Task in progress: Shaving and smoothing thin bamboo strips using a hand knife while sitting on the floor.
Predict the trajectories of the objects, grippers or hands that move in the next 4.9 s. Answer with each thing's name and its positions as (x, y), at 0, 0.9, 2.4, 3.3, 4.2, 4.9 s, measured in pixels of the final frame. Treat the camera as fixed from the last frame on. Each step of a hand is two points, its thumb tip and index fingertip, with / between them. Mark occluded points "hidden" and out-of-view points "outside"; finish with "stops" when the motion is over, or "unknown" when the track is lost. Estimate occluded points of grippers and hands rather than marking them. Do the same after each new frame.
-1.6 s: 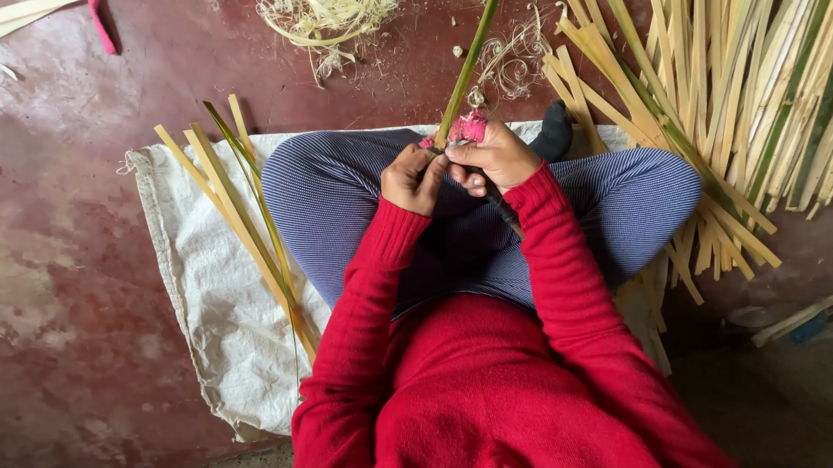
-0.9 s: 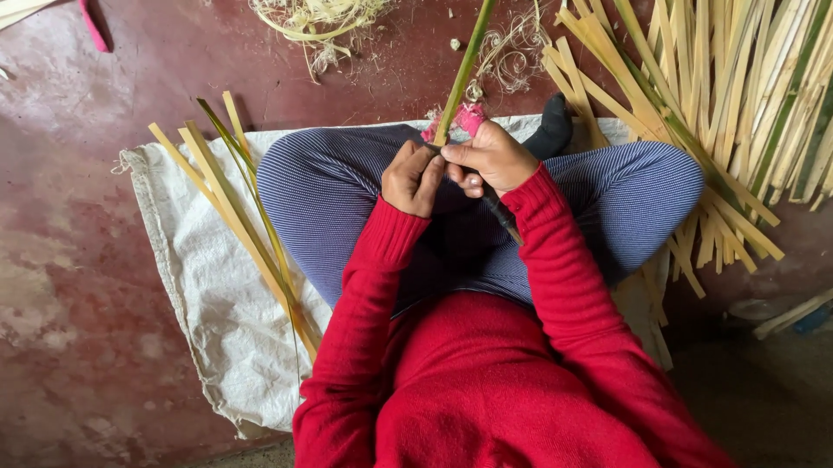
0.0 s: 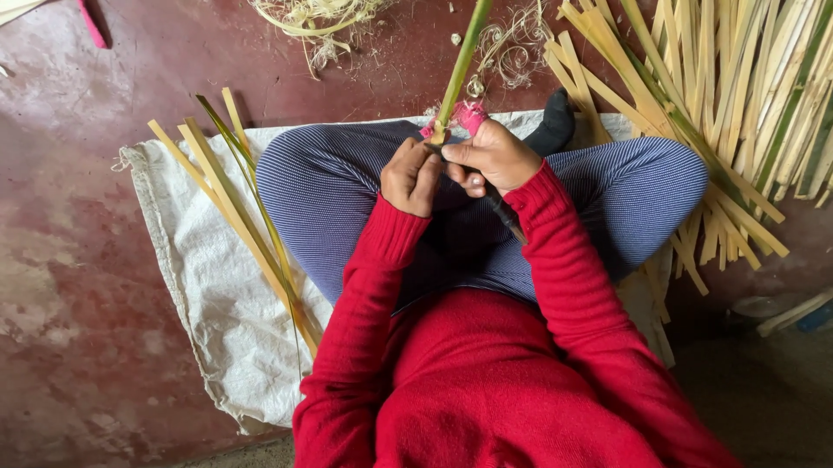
thin green bamboo strip: (454, 91) (460, 94) (453, 125) (443, 92) (418, 152) (416, 168)
dark-handled knife: (496, 199) (498, 194) (544, 93) (475, 200) (515, 148) (565, 116)
left hand: (439, 153)/(443, 168) (444, 150)/(438, 174) (426, 182)/(408, 172) (416, 151)/(410, 150) (405, 170)/(402, 169) (393, 196)/(391, 194)
right hand: (444, 148)/(451, 141) (449, 137)/(462, 152) (538, 5)/(536, 1) (430, 142)/(423, 128) (485, 87)/(471, 76) (546, 36)/(548, 27)

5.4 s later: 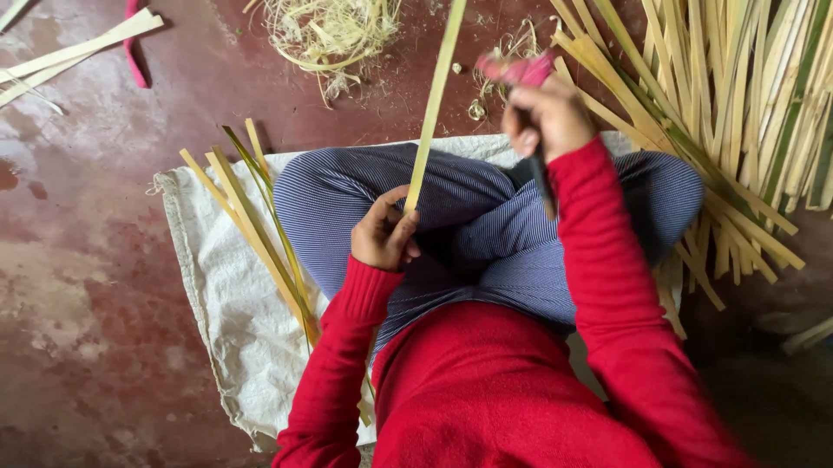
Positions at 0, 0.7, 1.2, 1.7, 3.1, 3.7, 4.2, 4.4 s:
thin green bamboo strip: (424, 146) (450, 145) (462, 187) (465, 201) (279, 65) (385, 70) (436, 75) (471, 69)
dark-handled knife: (536, 162) (486, 201) (531, 167) (561, 150) (484, 157) (500, 169) (502, 167) (509, 156)
left hand: (415, 214)/(407, 194) (431, 209)/(427, 187) (435, 246)/(439, 223) (431, 265)/(433, 240) (423, 143)/(367, 94) (427, 149)/(401, 114) (452, 163)/(436, 134) (458, 186)/(449, 166)
right hand: (515, 97)/(498, 74) (456, 174)/(431, 172) (519, 115)/(496, 105) (561, 93)/(548, 75) (443, 174)/(447, 153) (485, 109)/(488, 104) (471, 124)/(458, 99) (478, 88)/(475, 85)

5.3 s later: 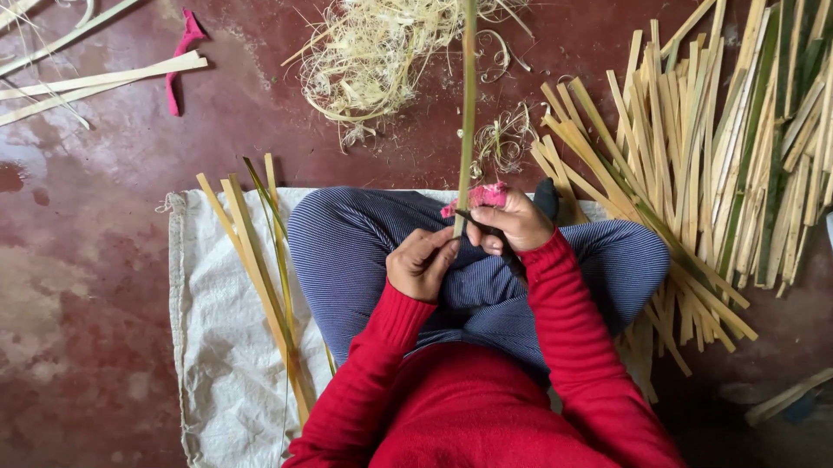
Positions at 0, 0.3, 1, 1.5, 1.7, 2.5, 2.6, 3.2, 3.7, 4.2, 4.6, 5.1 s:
thin green bamboo strip: (467, 124) (465, 129) (460, 131) (462, 126) (472, 135) (459, 175) (457, 176) (445, 180) (456, 182) (456, 180) (459, 175) (431, 175)
dark-handled knife: (502, 244) (498, 254) (505, 247) (504, 243) (509, 221) (510, 206) (504, 212) (489, 261) (487, 257) (487, 254) (496, 235) (481, 250)
left hand: (457, 245)/(452, 229) (449, 242)/(447, 230) (443, 256)/(439, 244) (440, 249)/(439, 238) (440, 260)/(440, 250) (446, 230)/(437, 214) (450, 210)/(445, 201) (432, 222)/(442, 212) (442, 224)/(439, 233) (447, 220)/(436, 242) (440, 225)/(442, 250) (416, 228)/(424, 224)
right hand: (476, 213)/(461, 215) (464, 215)/(467, 223) (463, 192)/(459, 196) (461, 196)/(469, 204) (473, 172)/(479, 176) (492, 149)/(490, 150) (487, 157)/(490, 162) (451, 219)/(441, 203) (448, 216)/(441, 205) (449, 211)/(451, 219) (464, 179)/(466, 182) (445, 205)/(439, 197)

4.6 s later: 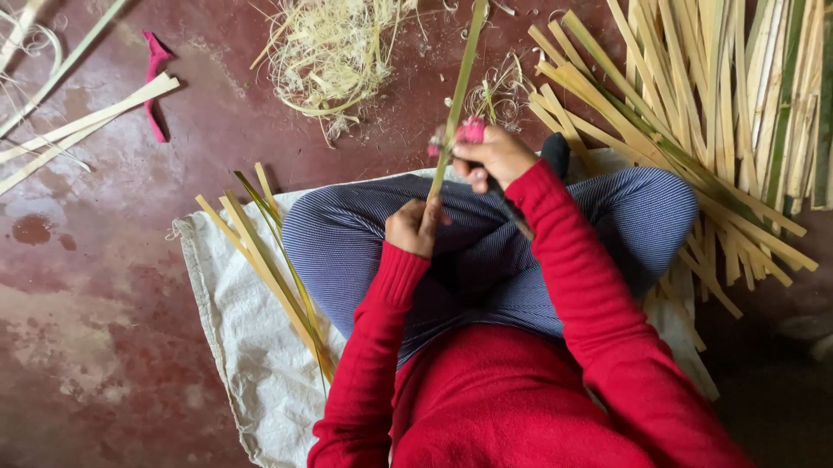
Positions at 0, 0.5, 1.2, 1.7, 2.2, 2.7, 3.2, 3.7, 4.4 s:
thin green bamboo strip: (448, 140) (420, 145) (426, 147) (443, 151) (423, 149) (425, 144) (426, 158) (416, 164) (423, 153)
dark-handled knife: (500, 198) (485, 217) (480, 226) (493, 199) (478, 226) (476, 218) (482, 197) (479, 231) (483, 218)
left hand: (437, 198)/(445, 224) (416, 203)/(424, 197) (426, 200)/(424, 211) (435, 202)/(437, 216) (425, 205)/(424, 214) (425, 183)/(419, 205) (421, 197)/(428, 201) (419, 201)/(417, 189) (419, 188)/(420, 193)
right hand: (455, 143)/(458, 146) (438, 176)/(432, 168) (428, 191)/(430, 192) (449, 156)/(451, 161) (428, 191)/(429, 185) (426, 176)/(430, 174) (440, 147)/(444, 151) (427, 192)/(418, 181) (428, 173)/(437, 178)

